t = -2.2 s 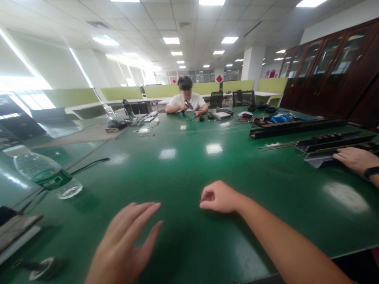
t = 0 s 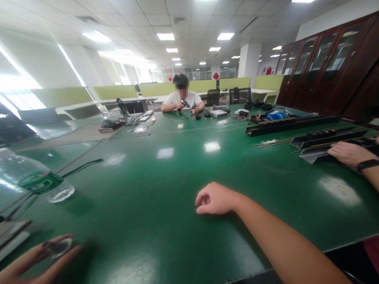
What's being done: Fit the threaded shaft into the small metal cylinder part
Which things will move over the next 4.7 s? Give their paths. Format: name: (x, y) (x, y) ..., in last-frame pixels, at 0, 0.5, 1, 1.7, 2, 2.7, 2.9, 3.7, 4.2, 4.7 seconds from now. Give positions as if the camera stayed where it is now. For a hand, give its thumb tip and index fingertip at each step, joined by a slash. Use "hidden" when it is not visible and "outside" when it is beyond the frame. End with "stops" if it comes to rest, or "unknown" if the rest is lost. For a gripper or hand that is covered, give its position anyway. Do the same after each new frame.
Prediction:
right hand: (197, 214)/(196, 208) (202, 200)/(198, 192) (202, 202)/(197, 194) (202, 199)/(198, 192) (201, 199)/(198, 193) (201, 198)/(197, 192) (201, 197)/(197, 192) (200, 196)/(198, 195) stops

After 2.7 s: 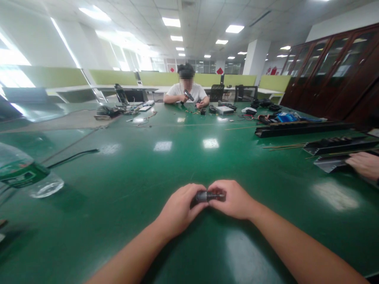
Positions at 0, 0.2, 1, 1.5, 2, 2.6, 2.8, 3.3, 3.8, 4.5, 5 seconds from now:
metal cylinder with threaded shaft: (204, 196) (205, 196) (203, 196) (203, 195) (201, 194) (199, 192) (199, 191) (198, 189) (178, 172) hidden hidden
left hand: (206, 204)/(206, 193) (206, 204)/(207, 194) (206, 202)/(204, 194) (205, 201)/(204, 194) (203, 200)/(202, 193) (202, 198)/(201, 190) (201, 198)/(200, 190) (200, 194)/(199, 187) (184, 175)/(179, 172) unknown
right hand: (212, 202)/(208, 196) (212, 202)/(208, 195) (211, 200)/(208, 199) (211, 199)/(208, 198) (212, 198)/(209, 198) (213, 196)/(212, 194) (214, 195)/(213, 194) (216, 191)/(215, 190) (213, 193)/(214, 193) (211, 198)/(211, 195) (211, 201)/(210, 198)

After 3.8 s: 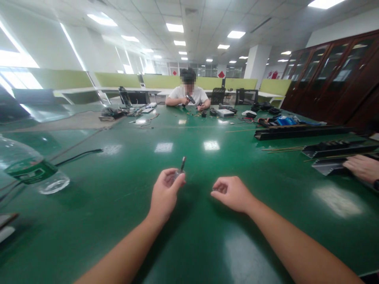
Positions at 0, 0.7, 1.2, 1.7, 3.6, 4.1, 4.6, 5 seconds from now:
metal cylinder with threaded shaft: (179, 172) hidden hidden outside outside (88, 235) (127, 207) (197, 191)
right hand: (213, 193)/(214, 193) (211, 198)/(211, 195) (210, 201)/(210, 198) (212, 217)/(211, 213) (211, 217)/(207, 211) (212, 219)/(206, 211) (212, 220)/(207, 211) (210, 205)/(205, 187)

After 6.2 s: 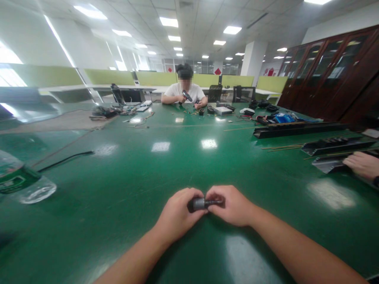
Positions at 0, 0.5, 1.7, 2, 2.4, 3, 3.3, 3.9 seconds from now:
metal cylinder with threaded shaft: (202, 204) (202, 204) (202, 205) (202, 205) (201, 205) (199, 203) (198, 202) (195, 199)
left hand: (203, 211)/(203, 201) (204, 211)/(203, 202) (204, 211)/(202, 205) (203, 211)/(202, 204) (203, 211)/(201, 204) (201, 209)/(199, 203) (199, 208)/(197, 201) (197, 206)/(195, 199)
right hand: (211, 208)/(206, 204) (211, 209)/(206, 203) (209, 209)/(207, 208) (210, 208)/(208, 208) (211, 209)/(208, 208) (210, 207)/(210, 205) (212, 205)/(211, 203) (214, 202)/(215, 200)

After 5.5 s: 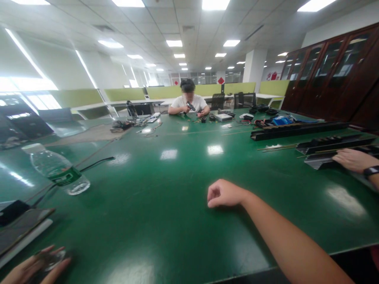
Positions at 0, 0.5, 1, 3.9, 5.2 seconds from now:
metal cylinder with threaded shaft: hidden (60, 256) (60, 256) (133, 216) (186, 192)
right hand: (208, 209)/(209, 204) (208, 209)/(208, 205) (208, 209)/(211, 205) (205, 202)/(207, 200) (214, 182)/(224, 192)

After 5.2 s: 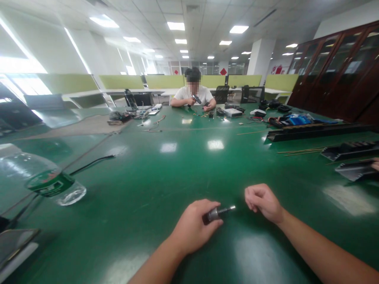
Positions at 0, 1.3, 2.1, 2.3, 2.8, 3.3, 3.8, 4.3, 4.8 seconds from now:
metal cylinder with threaded shaft: (217, 213) (225, 201) (230, 213) (231, 212) (230, 211) (229, 211) (227, 208) (225, 207) (214, 198)
left hand: (221, 222)/(223, 210) (225, 210)/(226, 200) (230, 222)/(232, 211) (232, 221)/(232, 210) (230, 218)/(231, 209) (229, 217)/(230, 207) (227, 215)/(228, 203) (225, 213)/(227, 201) (215, 204)/(219, 193)
right hand: (246, 195)/(256, 207) (241, 213)/(234, 191) (238, 220)/(234, 214) (237, 218)/(236, 215) (238, 218)/(237, 215) (239, 216)/(238, 214) (237, 216)/(237, 211) stops

